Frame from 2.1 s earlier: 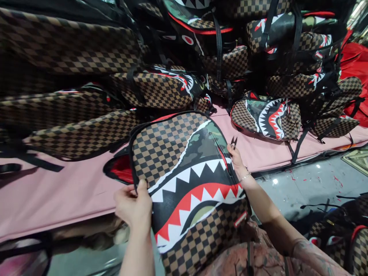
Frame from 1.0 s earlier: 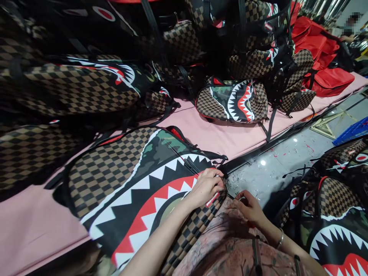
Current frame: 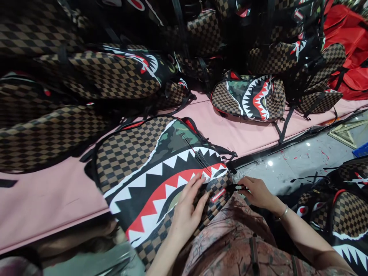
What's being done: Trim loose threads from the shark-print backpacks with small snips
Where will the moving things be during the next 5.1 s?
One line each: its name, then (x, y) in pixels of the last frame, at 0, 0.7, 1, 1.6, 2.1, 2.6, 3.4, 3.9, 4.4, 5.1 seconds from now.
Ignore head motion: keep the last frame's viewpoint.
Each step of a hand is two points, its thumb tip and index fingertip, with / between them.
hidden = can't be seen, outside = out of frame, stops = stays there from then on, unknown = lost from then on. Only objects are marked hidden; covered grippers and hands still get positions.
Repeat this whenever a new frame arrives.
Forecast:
checkered shark-print backpack: (161, 188) (164, 189) (164, 190) (166, 188) (164, 190) (162, 191) (158, 194) (169, 177) (179, 161) (159, 188)
small black snips with red tag: (239, 188) (239, 177) (239, 184) (240, 182) (236, 184) (237, 183) (223, 195) (234, 186) (245, 178) (228, 208)
left hand: (207, 195)/(206, 179) (223, 201)/(221, 191) (222, 187)/(225, 190) (206, 183)/(209, 190) (208, 197)/(208, 202) (206, 200)/(207, 204) (204, 201)/(205, 206) unknown
right hand: (241, 190)/(238, 187) (241, 180)/(239, 176) (241, 186)/(240, 184) (238, 185)/(236, 183) (235, 186)/(232, 185) (236, 187)/(235, 184) (224, 196)/(221, 195) (220, 197)/(219, 192) (241, 180)/(241, 183) (230, 203)/(229, 214)

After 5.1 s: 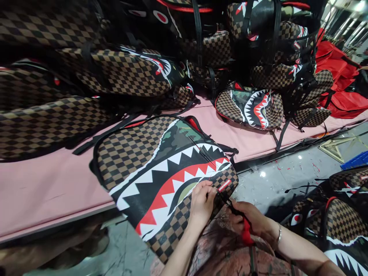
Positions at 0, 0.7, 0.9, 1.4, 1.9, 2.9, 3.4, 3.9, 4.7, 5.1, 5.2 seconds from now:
small black snips with red tag: (230, 206) (243, 184) (244, 174) (243, 167) (240, 164) (239, 165) (235, 167) (230, 179) stops
left hand: (213, 188)/(214, 197) (227, 205)/(224, 214) (233, 213)/(237, 209) (221, 202)/(219, 202) (220, 203)/(218, 204) (219, 205)/(218, 206) (220, 205)/(218, 206) (219, 206)/(216, 208) stops
right hand: (233, 201)/(230, 213) (244, 184)/(240, 190) (245, 177)/(246, 176) (238, 175)/(241, 174) (238, 173)/(240, 171) (237, 173)/(239, 170) (235, 176)/(237, 173) (228, 182)/(232, 180) (226, 184)/(230, 183) stops

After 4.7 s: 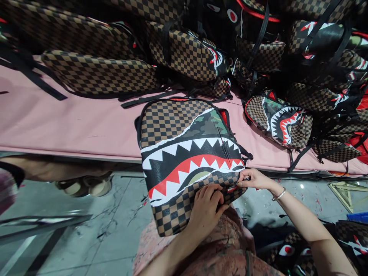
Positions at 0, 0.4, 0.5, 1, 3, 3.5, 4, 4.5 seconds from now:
checkered shark-print backpack: (190, 164) (189, 163) (190, 163) (192, 165) (204, 148) (207, 153) stops
small black snips with red tag: (241, 181) (243, 179) (243, 180) (247, 170) hidden (188, 173) (182, 174) (180, 177)
left hand: (223, 205)/(221, 204) (222, 204)/(221, 204) (222, 205)/(221, 205) (216, 196)/(219, 194) (133, 170)/(141, 165) (164, 187)/(157, 177) (169, 187)/(159, 178) (170, 189)/(160, 180)
right hand: (238, 185)/(241, 186) (240, 185)/(242, 185) (238, 185)/(240, 185) (242, 175)/(243, 175) unknown

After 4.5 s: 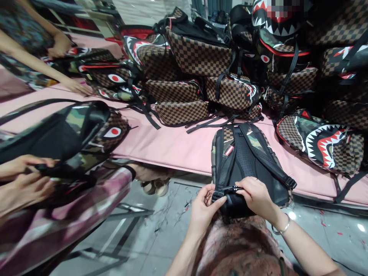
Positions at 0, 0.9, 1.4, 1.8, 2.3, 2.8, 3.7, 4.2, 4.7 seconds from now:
small black snips with red tag: (231, 189) (226, 187) (233, 179) (219, 171) (215, 164) (213, 181) (218, 175) (215, 163) (220, 171)
left hand: (225, 197)/(217, 189) (225, 199)/(217, 190) (214, 195)/(208, 187) (195, 187)/(203, 184) (206, 189)/(205, 185) (206, 192)/(205, 190) (205, 192)/(206, 189) (191, 230)/(190, 214) (152, 230)/(155, 203)
right hand: (239, 188)/(236, 189) (235, 187)/(232, 187) (230, 182)/(229, 180) (210, 175)/(213, 178) (213, 170)/(214, 166) (219, 180)/(218, 180) (215, 179)/(216, 176) (206, 167)/(211, 170) (218, 174)/(221, 171)

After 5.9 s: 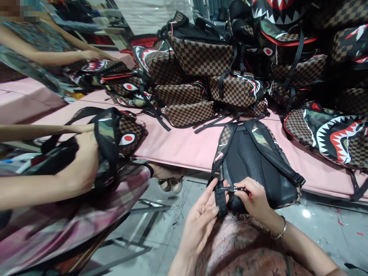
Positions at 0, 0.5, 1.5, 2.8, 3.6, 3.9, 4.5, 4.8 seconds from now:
small black snips with red tag: (235, 189) (243, 197) (230, 191) (223, 185) (228, 179) (227, 180) (229, 180) (238, 180)
left hand: (219, 207)/(217, 181) (218, 193)/(219, 190) (220, 197)/(221, 202) (214, 183)/(212, 184) (213, 182)/(210, 180) (216, 186)/(213, 181) (213, 186)/(215, 188) (219, 189)/(218, 187)
right hand: (238, 190)/(234, 192) (243, 202)/(240, 194) (235, 191)/(233, 192) (223, 187)/(219, 184) (218, 188)/(221, 182) (217, 187)/(218, 182) (222, 188)/(222, 184) (232, 183)/(231, 180)

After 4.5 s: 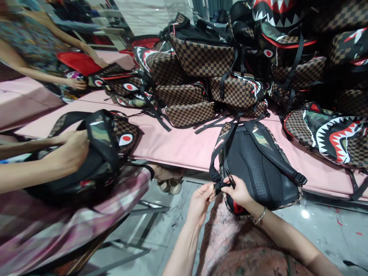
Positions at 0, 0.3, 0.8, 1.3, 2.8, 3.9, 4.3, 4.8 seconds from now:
small black snips with red tag: (231, 180) (240, 180) (233, 188) (235, 187) (235, 187) (242, 176) (234, 190) (232, 189)
left hand: (215, 185)/(218, 188) (222, 188)/(220, 186) (225, 191)/(226, 189) (224, 191)/(226, 190) (215, 183)/(209, 193) (219, 182)/(215, 191) stops
right hand: (223, 187)/(224, 184) (234, 183)/(233, 179) (234, 190)/(239, 195) (235, 189)/(239, 191) (233, 189)/(234, 192) (237, 176)/(237, 178) (233, 193)/(233, 189) (231, 192)/(230, 189)

